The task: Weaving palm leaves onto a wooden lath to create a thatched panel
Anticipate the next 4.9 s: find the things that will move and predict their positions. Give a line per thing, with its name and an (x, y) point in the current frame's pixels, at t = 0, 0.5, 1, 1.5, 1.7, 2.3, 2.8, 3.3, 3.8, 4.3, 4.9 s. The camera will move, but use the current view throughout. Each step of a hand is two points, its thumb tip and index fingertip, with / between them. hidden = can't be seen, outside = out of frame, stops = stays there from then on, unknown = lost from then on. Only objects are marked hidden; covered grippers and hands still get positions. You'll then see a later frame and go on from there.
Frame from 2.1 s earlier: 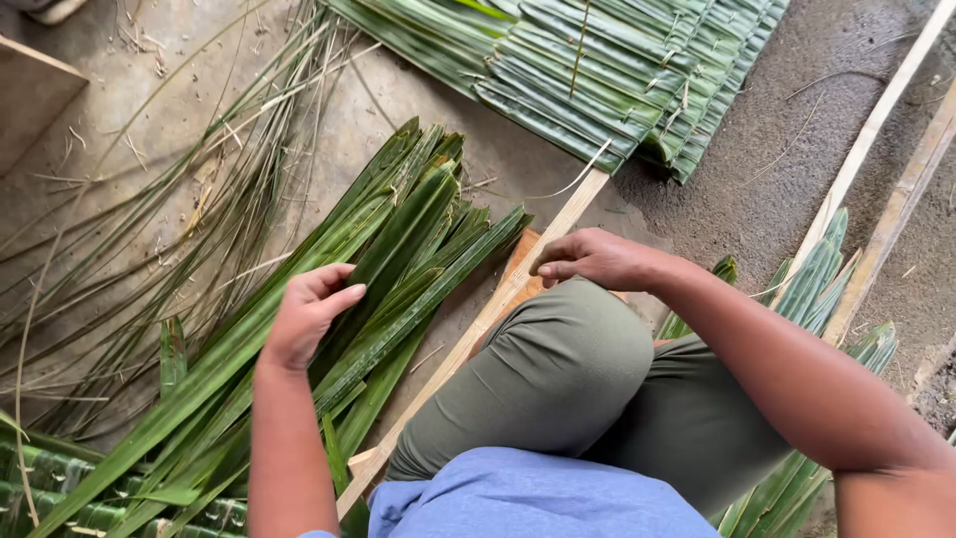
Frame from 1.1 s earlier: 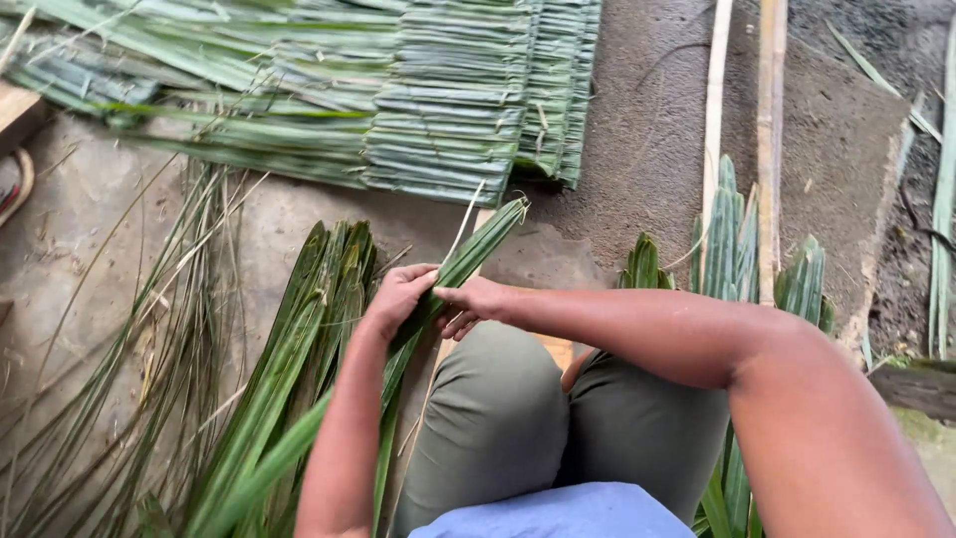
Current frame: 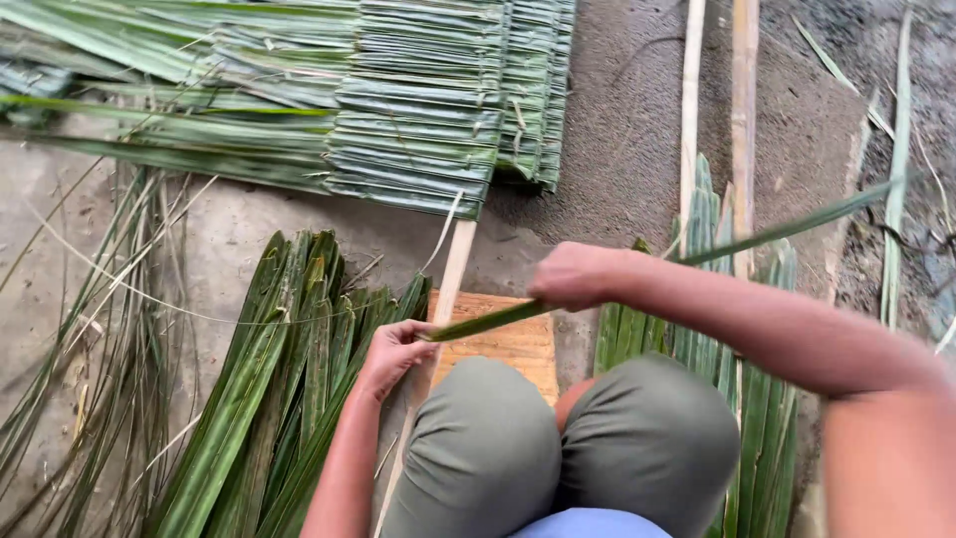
pair of long green palm leaves: (597, 284) (457, 299) (464, 302) (466, 300) (467, 302) (469, 299) (462, 298) (479, 257) stops
left hand: (434, 350)/(433, 330) (401, 275)/(393, 278) (408, 277)/(408, 284) (415, 275)/(414, 279) (418, 273)/(415, 275) (423, 272)/(417, 272) (408, 268)/(399, 268) (396, 241)/(388, 249) (406, 239)/(398, 248) (402, 238)/(393, 250) (405, 240)/(400, 252)
right hand: (560, 303)/(555, 299) (426, 298)/(438, 283) (446, 277)/(447, 266) (431, 275)/(438, 266) (431, 274)/(439, 264) (436, 273)/(443, 265) (448, 284)/(455, 269) (471, 257)/(479, 247) stops

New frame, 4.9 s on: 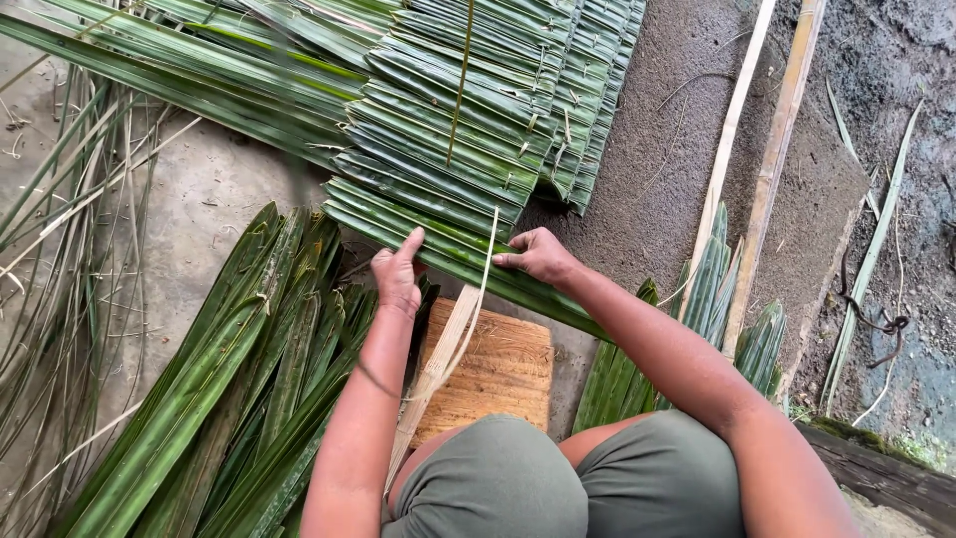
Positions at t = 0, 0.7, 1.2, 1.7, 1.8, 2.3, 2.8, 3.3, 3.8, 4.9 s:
left hand: (415, 235)/(407, 245) (466, 259)/(457, 267) (468, 264)/(458, 269) (466, 264)/(458, 273) (466, 265)/(457, 272) (466, 257)/(458, 265) (473, 255)/(458, 251) (476, 253)/(458, 247) (468, 250)/(455, 248) (483, 253)/(465, 246)

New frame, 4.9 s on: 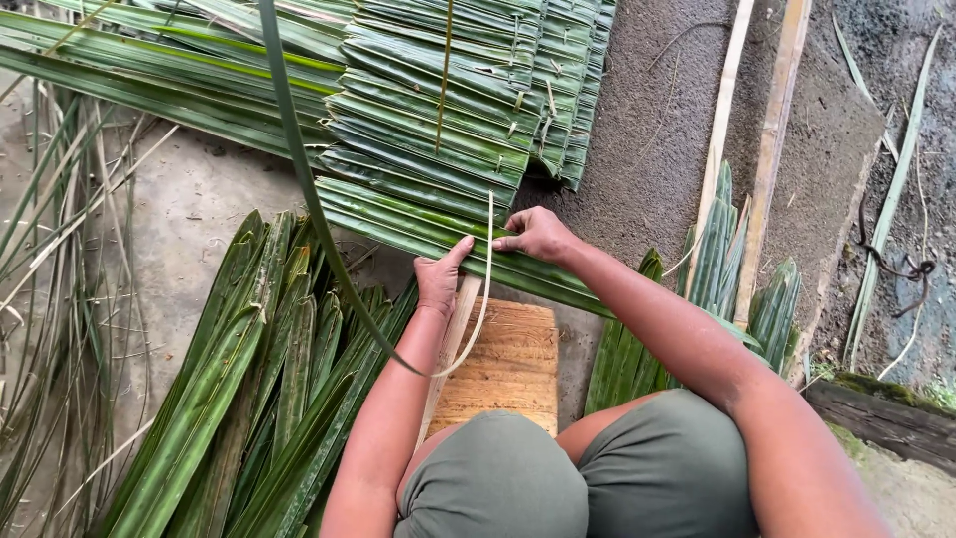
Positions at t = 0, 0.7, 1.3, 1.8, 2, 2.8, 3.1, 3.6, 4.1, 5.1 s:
pair of long green palm leaves: (499, 262) (500, 264) (508, 259) (501, 253) (498, 255) (470, 244) (459, 240) (355, 219) (358, 211) (364, 207)
left hand: (476, 242)/(458, 236) (478, 241)/(460, 237) (478, 244)/(456, 235) (476, 245)/(455, 235) (476, 245)/(455, 235) (470, 244)/(455, 246) (446, 236)/(472, 246) (389, 217)/(390, 233) (457, 223)/(441, 228) (457, 218)/(445, 231)
right hand: (493, 250)/(502, 243) (494, 251)/(504, 246) (521, 224)/(522, 221) (500, 272)/(506, 247) (496, 268)/(505, 247) (479, 237)/(484, 238) (475, 242)/(483, 244) (477, 243)/(483, 243) (478, 235)/(482, 234) (502, 245)/(519, 230)

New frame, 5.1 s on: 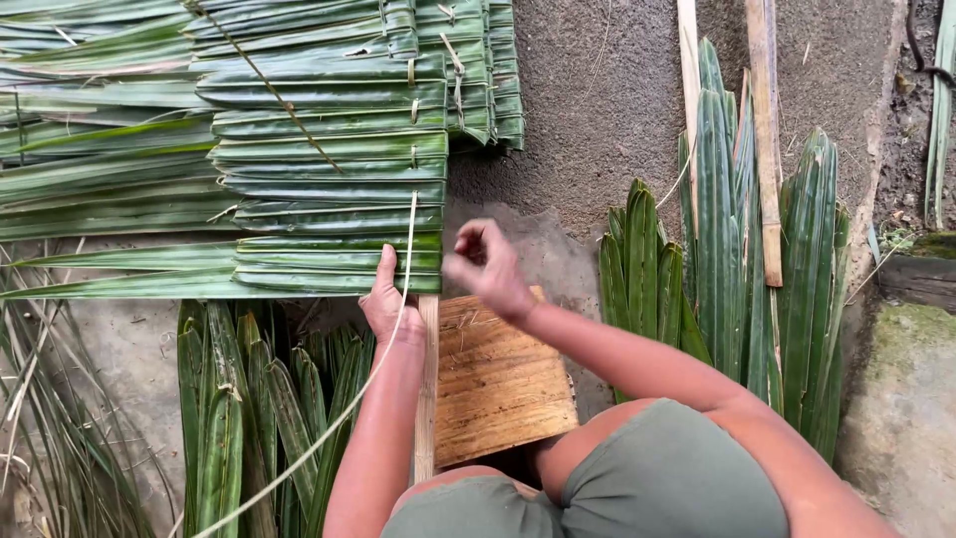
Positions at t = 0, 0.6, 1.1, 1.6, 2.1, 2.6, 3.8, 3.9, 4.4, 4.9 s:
right hand: (442, 260)/(456, 236) (454, 298)/(422, 223) (458, 296)/(421, 223) (449, 262)/(431, 223) (444, 251)/(434, 221) (450, 248)/(437, 220) (452, 239)/(435, 217) (452, 238)/(435, 218) (454, 233)/(439, 222) (439, 310)/(436, 230)

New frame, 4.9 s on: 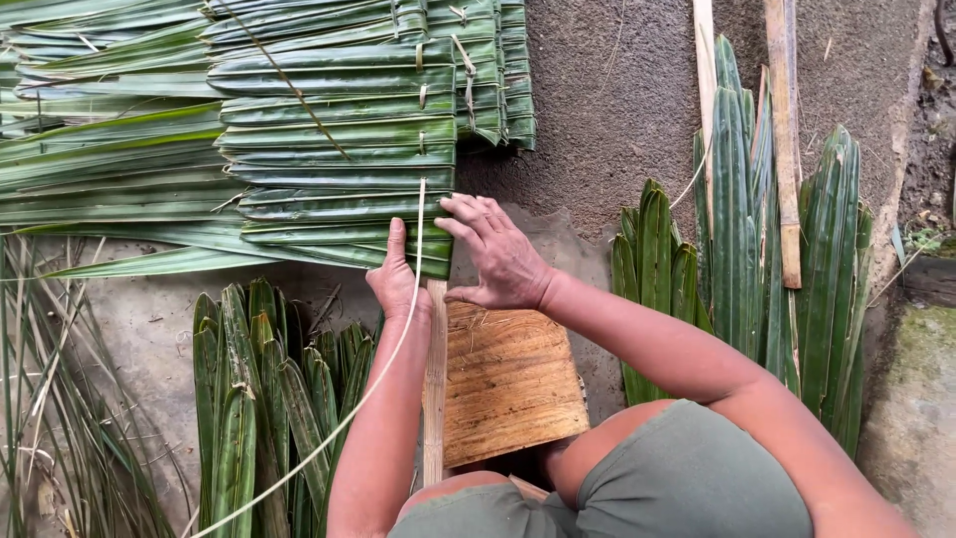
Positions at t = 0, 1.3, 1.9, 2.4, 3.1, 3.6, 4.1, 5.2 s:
pair of long green palm leaves: (296, 244) (293, 253) (287, 253) (285, 253) (270, 249) (273, 250) (268, 242) (262, 249)
left hand: (395, 215)/(392, 227) (390, 213)/(395, 242) (400, 214)/(387, 225) (408, 218)/(389, 224) (399, 220)/(385, 229) (366, 229)/(362, 252) (352, 218)/(358, 241) (387, 208)/(382, 219)
right hand: (443, 298)/(436, 218) (452, 264)/(443, 224) (451, 266)/(442, 224) (421, 259)/(426, 211) (419, 217)/(424, 204) (415, 211)/(424, 197) (415, 210)/(425, 196) (438, 193)/(435, 211)

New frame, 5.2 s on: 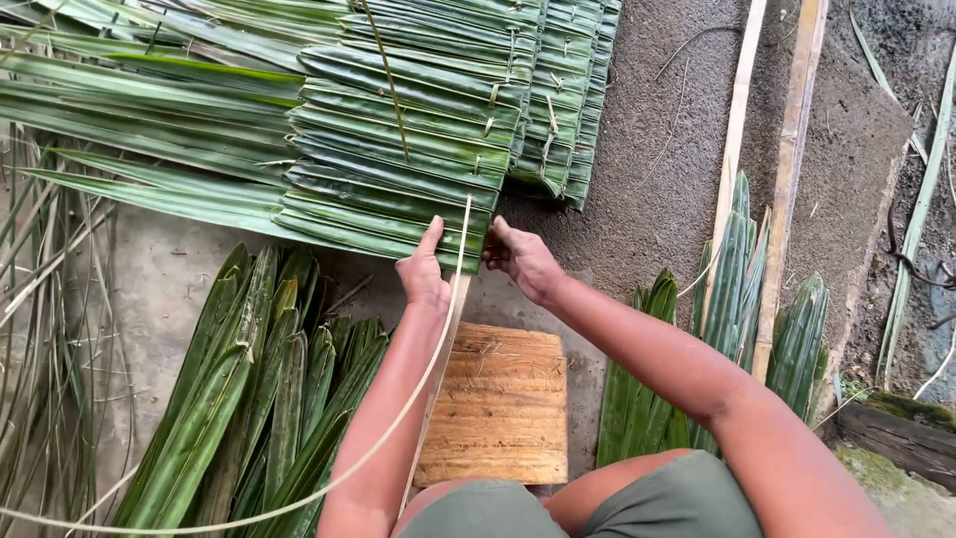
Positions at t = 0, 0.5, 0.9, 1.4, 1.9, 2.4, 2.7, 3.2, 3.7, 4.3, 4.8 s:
thin olive-green leaf midrib stick: (390, 81) (390, 81) (390, 81) (390, 81) (409, 66) (615, 42) (621, 69) (536, 192) (516, 203) hidden hidden
left hand: (446, 215)/(433, 224) (447, 216)/(441, 230) (431, 231)/(439, 231) (464, 219)/(454, 234) (469, 215)/(456, 229) (457, 214)/(442, 234) (459, 215)/(445, 231) (456, 220)/(444, 230) (457, 221)/(448, 229) (456, 223)/(451, 237) (461, 217)/(447, 226)
right hand: (495, 216)/(483, 232) (463, 225)/(469, 223) (463, 227)/(469, 221) (489, 244)/(506, 249) (410, 162)/(419, 150) (499, 168)/(513, 161) (480, 219)/(486, 215) (470, 228)/(476, 221) (469, 230)/(479, 223) (471, 221)/(481, 217) (476, 225)/(478, 213)

